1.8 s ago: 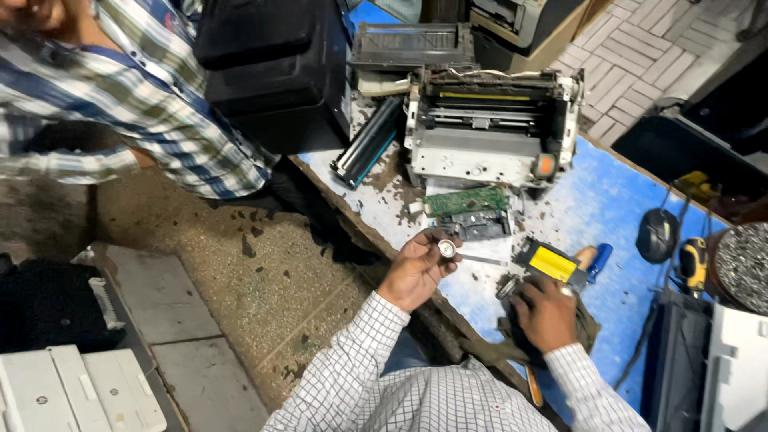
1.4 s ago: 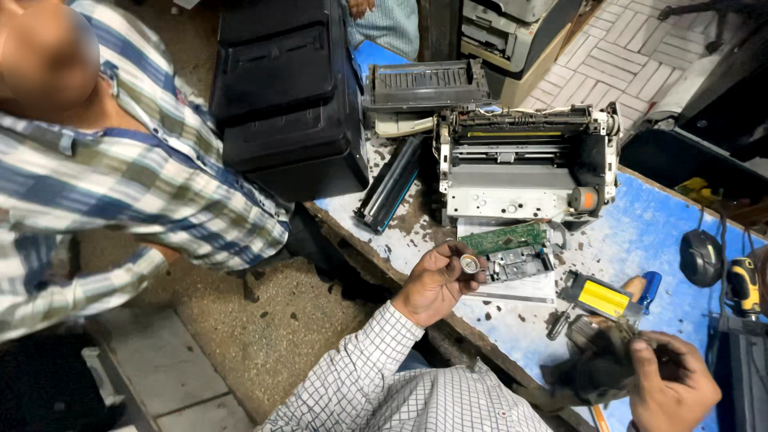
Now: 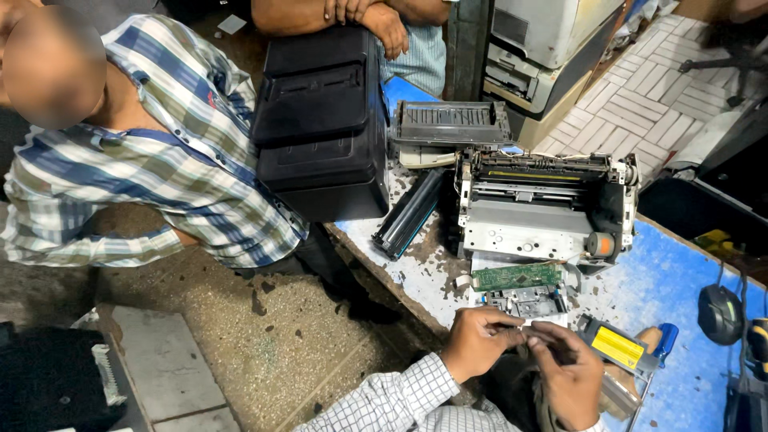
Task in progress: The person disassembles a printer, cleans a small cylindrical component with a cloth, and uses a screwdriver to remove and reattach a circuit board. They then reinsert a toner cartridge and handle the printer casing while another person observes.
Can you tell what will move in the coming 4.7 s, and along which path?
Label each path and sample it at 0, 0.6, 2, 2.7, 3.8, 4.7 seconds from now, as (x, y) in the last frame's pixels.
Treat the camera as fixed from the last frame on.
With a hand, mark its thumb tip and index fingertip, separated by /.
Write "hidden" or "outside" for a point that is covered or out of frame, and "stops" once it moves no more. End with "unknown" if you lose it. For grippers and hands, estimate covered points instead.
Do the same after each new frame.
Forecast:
small round metal component: (524, 332) (515, 338) (501, 329) hidden (487, 281) (482, 299)
dark olive cloth: (518, 382) (512, 384) (497, 372) (504, 362) (523, 337) (460, 372)
left hand: (524, 338)/(522, 325) (513, 333)/(516, 328) (499, 326)/(502, 327) (507, 328)/(509, 316) (491, 300)/(488, 279) (438, 333)/(445, 330)
right hand: (533, 344)/(536, 327) (519, 344)/(529, 330) (503, 340)/(505, 330) (515, 319)/(504, 315) (502, 293)/(504, 285) (450, 347)/(452, 332)

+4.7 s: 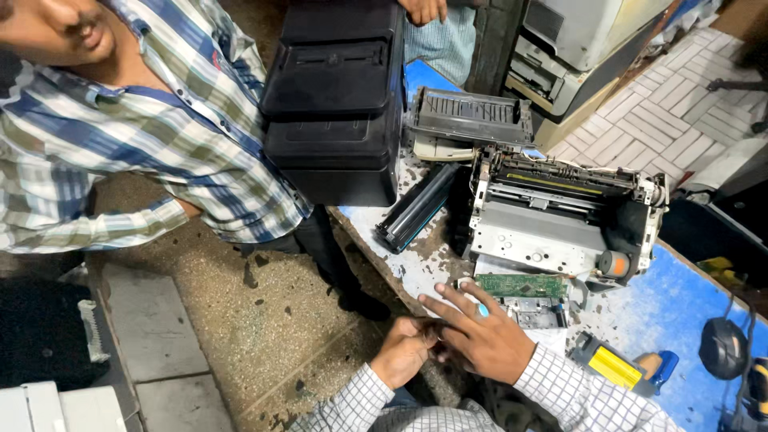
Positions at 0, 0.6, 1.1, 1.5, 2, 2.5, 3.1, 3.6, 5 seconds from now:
small round metal component: (491, 305) (486, 315) (498, 327) (510, 331) (509, 353) (519, 336) (502, 348) (507, 351) hidden
dark olive cloth: (462, 378) (495, 369) (498, 373) (506, 380) (511, 398) (511, 386) (494, 386) (502, 401) (507, 385)
left hand: (441, 334)/(449, 332) (487, 323)/(490, 315) (501, 340)/(499, 321) (510, 342)/(509, 325) (515, 364)/(511, 348) (518, 341)/(518, 332) (505, 354)/(508, 340) (511, 347)/(511, 352) (522, 346)/(521, 345)
right hand: (453, 351)/(457, 336) (495, 325)/(491, 320) (505, 333)/(503, 331) (514, 335)/(505, 332) (515, 357)/(513, 355) (523, 342)/(521, 336) (511, 345)/(505, 342) (523, 361)/(520, 355) (526, 348)/(530, 342)

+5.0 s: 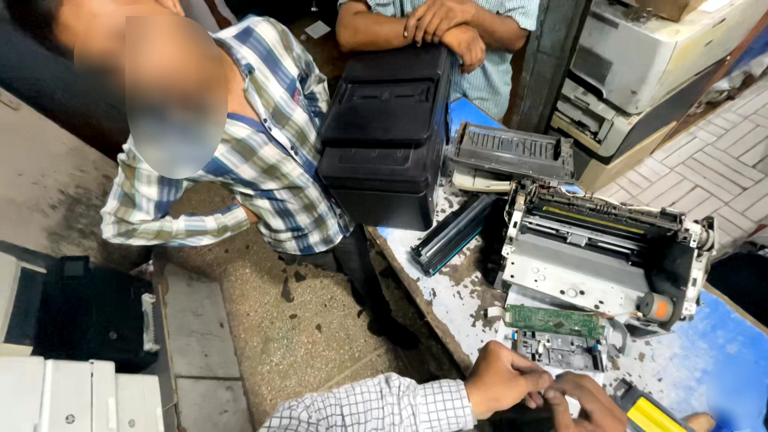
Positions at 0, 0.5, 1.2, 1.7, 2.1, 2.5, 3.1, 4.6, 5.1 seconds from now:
small round metal component: hidden (542, 385) (546, 384) (542, 381) (545, 375) (543, 375) (534, 328) (549, 363) (573, 342)
dark olive cloth: (528, 418) (532, 420) (537, 425) (535, 422) (532, 426) (536, 417) (554, 408) stops
left hand: (547, 377)/(546, 377) (537, 390)/(542, 375) (549, 379)/(548, 375) (541, 389)/(543, 373) (545, 379)/(545, 375) (538, 379)/(541, 373) (522, 321)/(538, 319) (548, 368)/(552, 355) (564, 359)/(567, 349)
right hand: (552, 382)/(557, 377) (550, 387)/(538, 382) (550, 385)/(550, 378) (548, 384)/(536, 372) (551, 387)/(552, 380) (553, 373)/(539, 370) (594, 376)/(589, 365) (571, 364)/(574, 357) (596, 351)/(594, 344)

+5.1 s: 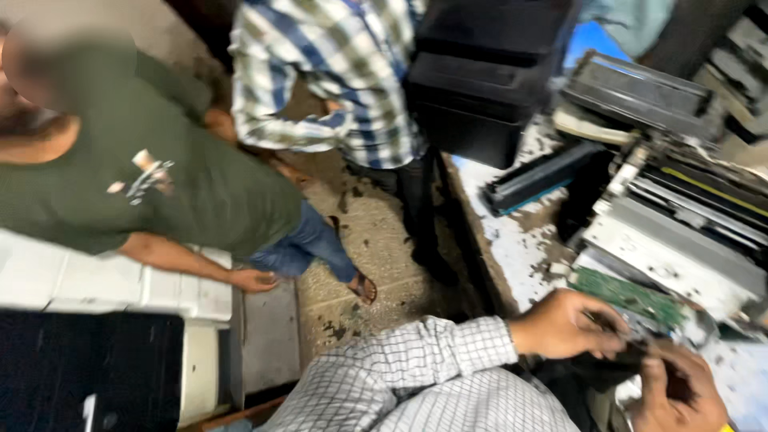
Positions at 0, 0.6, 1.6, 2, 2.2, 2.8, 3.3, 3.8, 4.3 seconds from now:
small round metal component: (635, 335) (630, 348) (609, 389) (606, 390) (590, 379) (685, 369) (684, 384) (647, 400) (676, 387)
dark olive cloth: (594, 384) (595, 397) (617, 405) (609, 415) stops
left hand: (619, 347)/(624, 339) (620, 358)/(617, 349) (611, 386)/(611, 384) (603, 382)/(606, 379) (593, 370)/(594, 369) (690, 387)/(679, 373) (691, 399)/(679, 388) (660, 390)/(653, 396) (652, 390)/(661, 380)
right hand: (656, 353)/(656, 346) (623, 350)/(630, 348) (624, 402)/(638, 397) (614, 395)/(642, 385) (598, 397)/(622, 380) (675, 403)/(709, 399) (690, 394)/(713, 398) (670, 413)/(683, 421) (665, 387)/(693, 379)

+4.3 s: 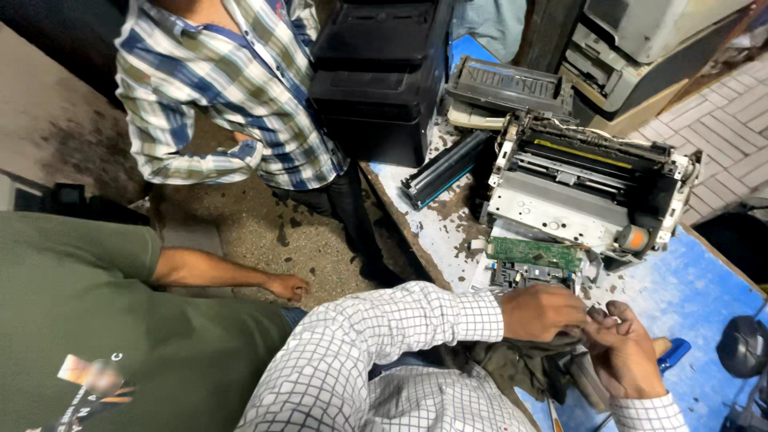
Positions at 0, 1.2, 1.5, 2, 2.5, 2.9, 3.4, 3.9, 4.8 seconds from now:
small round metal component: (595, 316) (582, 351) (604, 366) (588, 360) (581, 354) (577, 356) (578, 355) (578, 364) (581, 370)
dark olive cloth: (526, 360) (622, 369) (648, 380) (693, 389) stops
left hand: (576, 324)/(580, 312) (570, 345)/(581, 336) (601, 377)/(600, 353) (590, 373)/(597, 351) (576, 359)/(585, 347) (567, 345)/(578, 354) (570, 349)/(583, 352) (575, 366)/(582, 359) (564, 380)/(589, 370)
right hand: (590, 318)/(608, 305) (674, 404)/(705, 407) (670, 403)/(694, 390) (601, 372)/(608, 363) (597, 368)/(600, 357) (594, 373)/(600, 361) (588, 377)/(592, 358) (593, 381)/(601, 368) (570, 375)/(562, 366)

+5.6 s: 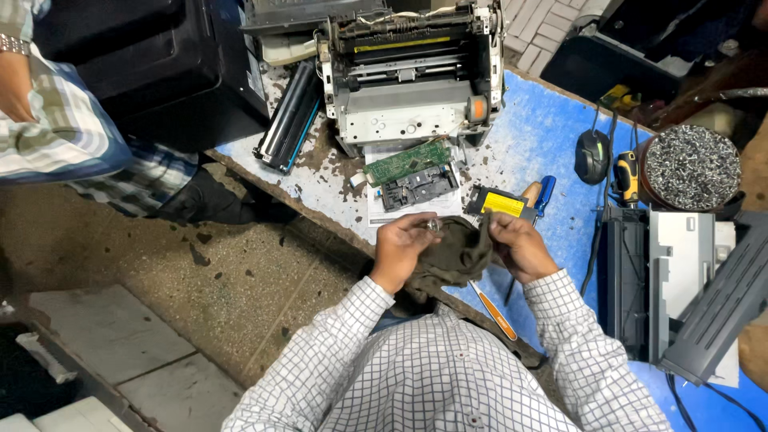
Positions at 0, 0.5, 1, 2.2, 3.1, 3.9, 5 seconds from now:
small round metal component: (434, 224) (440, 235) (438, 236) (445, 262) (419, 254) (480, 241) (474, 239)
dark olive cloth: (454, 254) (449, 251) (464, 240) (469, 246) (466, 250) (464, 231) (529, 236)
left hand: (435, 236)/(438, 218) (434, 236)/(443, 224) (441, 242)/(441, 224) (442, 253)/(445, 271) (419, 252)/(421, 256) (438, 259)/(436, 233) (477, 250)/(486, 226)
right hand: (489, 228)/(485, 229) (464, 238)/(462, 226) (479, 223)/(485, 216) (459, 305)/(473, 295) (443, 305)/(456, 296) (489, 245)/(475, 234) (487, 250)/(476, 240)

